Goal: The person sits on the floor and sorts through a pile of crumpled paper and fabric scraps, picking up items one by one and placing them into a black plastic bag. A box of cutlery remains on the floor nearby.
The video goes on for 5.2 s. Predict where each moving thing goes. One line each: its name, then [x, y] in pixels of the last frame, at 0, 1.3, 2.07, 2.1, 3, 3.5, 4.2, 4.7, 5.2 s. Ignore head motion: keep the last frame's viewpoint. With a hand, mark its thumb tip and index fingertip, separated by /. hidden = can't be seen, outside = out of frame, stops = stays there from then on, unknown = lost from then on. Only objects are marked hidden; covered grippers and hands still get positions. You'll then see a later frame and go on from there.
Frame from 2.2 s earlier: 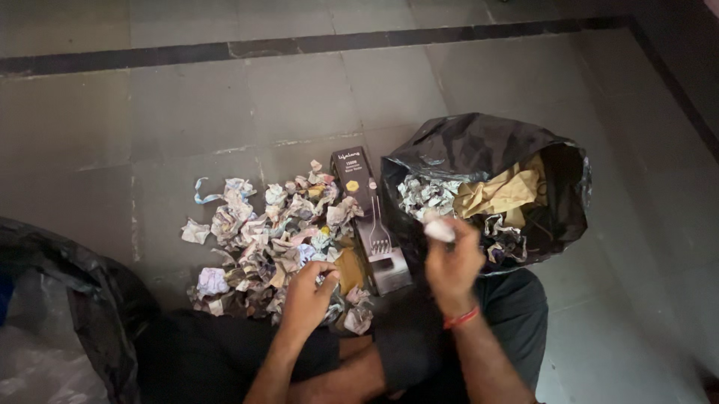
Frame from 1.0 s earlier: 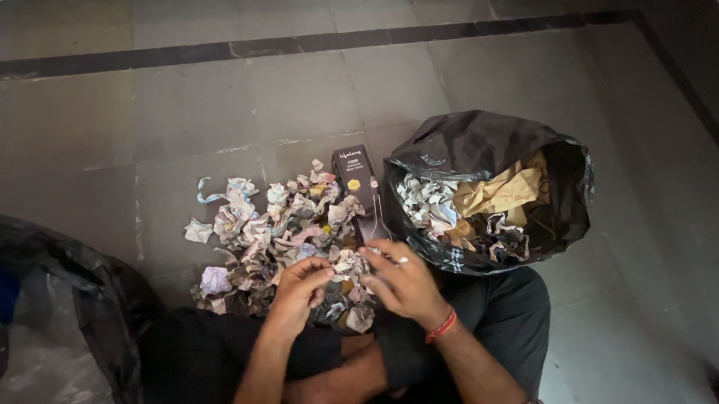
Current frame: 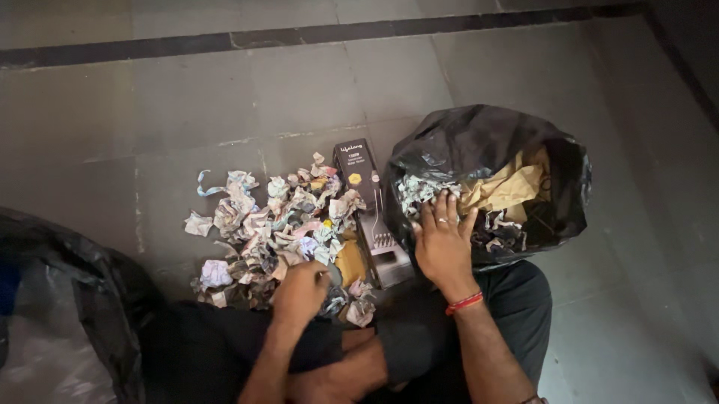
dark grey and white paper scrap: [334, 296] [334, 276] [347, 279] [349, 279] [361, 254] [354, 264] [349, 271] [342, 279] [334, 287]
left hand: [329, 272]/[327, 267] [337, 298]/[337, 298] [336, 269]/[341, 264] [337, 269]/[343, 264] [346, 271]/[354, 258] [352, 272]/[349, 262] [344, 279]/[346, 262] [331, 264]/[328, 256] [314, 261]/[342, 252]
right hand: [420, 225]/[428, 202] [432, 222]/[428, 213] [361, 286]/[348, 262] [364, 281]/[352, 260] [367, 264]/[364, 236] [349, 275]/[353, 248] [350, 280]/[347, 258] [345, 306]/[342, 242] [354, 289]/[330, 258]

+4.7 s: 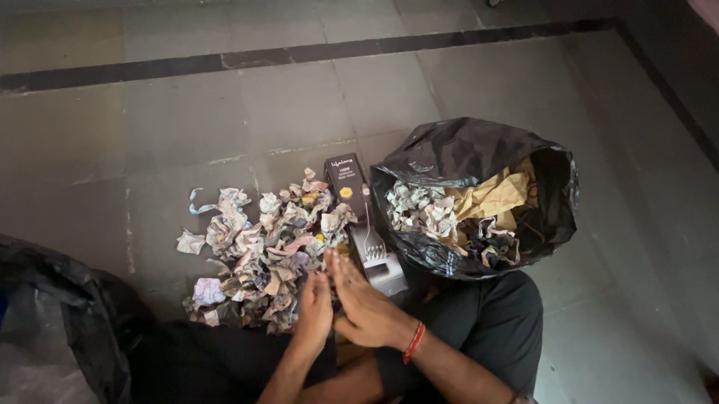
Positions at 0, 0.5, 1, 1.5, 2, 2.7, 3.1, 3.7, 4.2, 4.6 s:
dark grey and white paper scrap: [331, 289] [324, 297] [389, 263] hidden hidden hidden hidden hidden hidden hidden
left hand: [323, 277]/[321, 269] [305, 273]/[334, 264] [332, 277]/[354, 276] [356, 258]/[359, 247] [382, 192]/[382, 185] [381, 179]/[379, 176] [362, 199]/[364, 191] [259, 251]/[260, 249] [339, 286]/[325, 270] [330, 280]/[323, 276]
right hand: [337, 317]/[332, 253] [345, 300]/[321, 270] [393, 263]/[397, 242] [419, 215]/[408, 198] [397, 209]/[398, 190] [403, 225]/[406, 190] [420, 273]/[431, 269] [346, 335]/[349, 317] [359, 291]/[361, 289] [347, 293]/[355, 289]

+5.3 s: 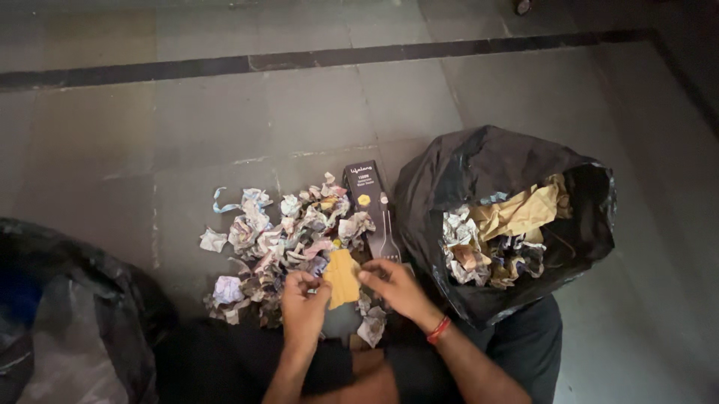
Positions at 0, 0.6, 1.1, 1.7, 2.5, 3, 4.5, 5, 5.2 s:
tan corrugated cardboard piece: [342, 278] [437, 255] [468, 242] [468, 253] stops
small pinkish paper scrap: hidden hidden hidden [353, 291] [361, 277] [350, 274] [496, 221] hidden hidden
white square paper piece: [372, 327] [372, 327] [372, 327] [372, 327] [372, 327] [372, 327] [372, 327] [372, 319] [370, 298]
small grey newspaper scrap: [364, 302] [364, 302] [364, 302] hidden hidden hidden hidden [368, 299] [358, 276]
left hand: [329, 281]/[316, 277] [325, 268]/[324, 268] [343, 277]/[341, 275] [360, 296]/[352, 292] [359, 283]/[364, 275] [352, 277]/[356, 271] [384, 318]/[368, 301] [370, 309]/[364, 303] [364, 285]/[364, 283]
right hand: [362, 275]/[363, 273] [460, 272]/[462, 267] [484, 235]/[494, 224] [362, 297]/[356, 281] [373, 281]/[367, 268] [363, 286]/[356, 276] [498, 228]/[503, 225] [492, 231]/[490, 219] [429, 269]/[421, 259]

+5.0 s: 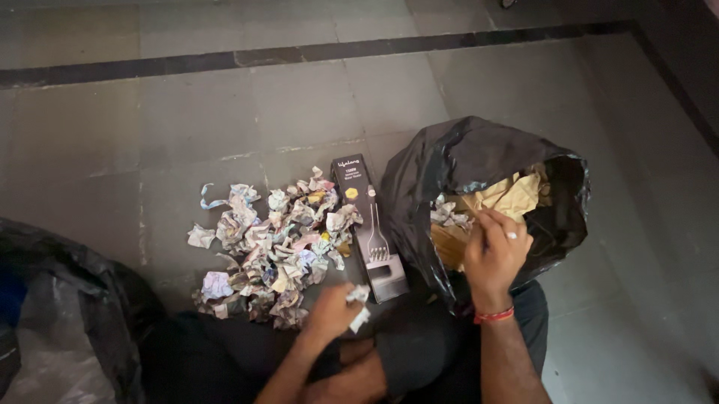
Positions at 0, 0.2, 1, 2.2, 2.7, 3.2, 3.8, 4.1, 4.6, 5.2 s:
pile of crumpled paper scraps: [274, 248] [274, 248] [274, 248] [281, 249] [290, 248] [294, 248] [282, 241] stops
white square paper piece: [358, 313] [354, 293] [353, 276] [341, 317] [337, 329] [334, 340] [352, 281] [397, 249] [478, 236] [476, 249]
small grey newspaper scrap: [358, 294] [347, 272] [319, 260] hidden hidden hidden hidden hidden hidden hidden
left hand: [360, 304]/[354, 299] [353, 280]/[353, 279] [329, 263]/[324, 263] [216, 248]/[195, 254] [275, 250]/[260, 258] [240, 205]/[220, 192] [293, 252]/[295, 248] [340, 277]/[338, 273] [312, 266]/[309, 260] [350, 308]/[352, 296]
right hand: [475, 224]/[473, 212] [414, 262]/[405, 253] [362, 273]/[359, 267] [353, 314]/[339, 305] [348, 311]/[340, 301] [341, 338]/[334, 331] [355, 283]/[347, 279] [407, 257]/[402, 246] [468, 227]/[473, 226] [463, 229]/[468, 224]

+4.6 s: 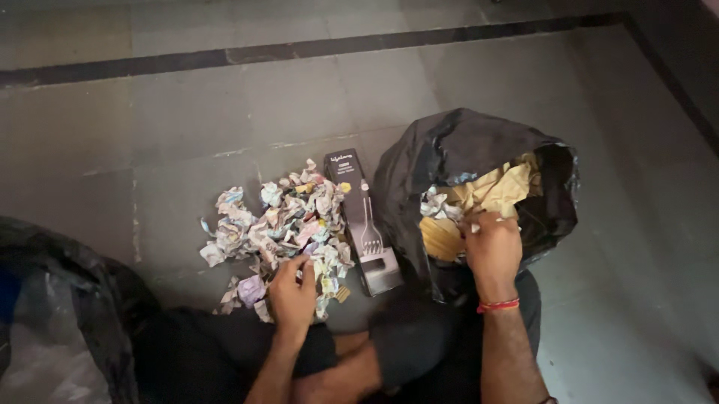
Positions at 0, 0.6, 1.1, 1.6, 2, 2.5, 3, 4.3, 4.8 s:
tiny brown cardboard scrap: [342, 294] [345, 289] [349, 281] [354, 268] [456, 215] hidden hidden hidden hidden
yellow and white paper scrap: hidden hidden hidden hidden hidden hidden hidden [354, 269] [469, 192]
left hand: [310, 262]/[307, 256] [349, 304]/[350, 292] [350, 286]/[349, 275] [343, 272]/[343, 263] [325, 292]/[328, 268] [319, 284]/[320, 273] [317, 287]/[316, 272] [326, 263]/[329, 255] [311, 268]/[310, 255]
right hand: [463, 221]/[469, 219] [459, 221]/[464, 216] [350, 297]/[345, 275] [363, 275]/[363, 265] [458, 224]/[469, 223] [455, 222]/[455, 210] [386, 281]/[385, 274] [366, 266]/[368, 257] [466, 215]/[469, 197]

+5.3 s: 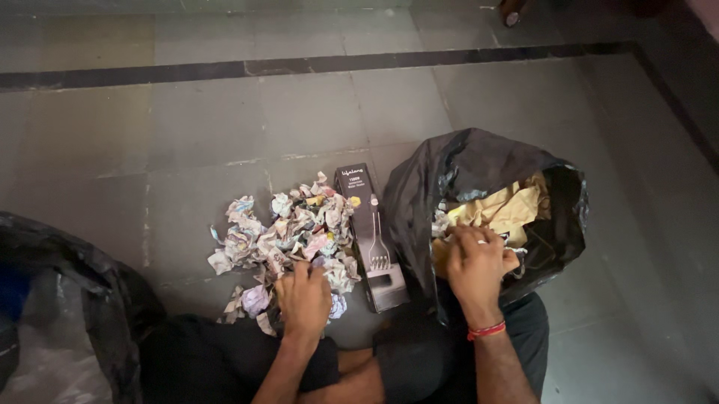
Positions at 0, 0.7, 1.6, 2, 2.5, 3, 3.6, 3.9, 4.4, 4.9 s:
whitish printed paper scrap: hidden [361, 288] [477, 234] [479, 239] [474, 257] [474, 257] [474, 257] [474, 257] [474, 257] hidden
cream and lilac crumpled paper: hidden hidden hidden [284, 273] [324, 265] [332, 309] [341, 324] [342, 320] [352, 314] hidden
left hand: [323, 280]/[320, 270] [349, 297]/[350, 289] [291, 270]/[293, 258] [295, 267]/[294, 259] [301, 284]/[303, 274] [321, 317]/[320, 303] [333, 325]/[336, 318] [332, 326]/[337, 316] [333, 322]/[334, 311] [292, 297]/[283, 279]
right hand: [454, 241]/[454, 227] [366, 297]/[359, 279] [465, 251]/[463, 232] [468, 255]/[472, 227] [343, 324]/[356, 280] [342, 317]/[336, 297] [350, 324]/[341, 317] [347, 327]/[349, 306] [358, 320]/[358, 304] [460, 262]/[454, 252]

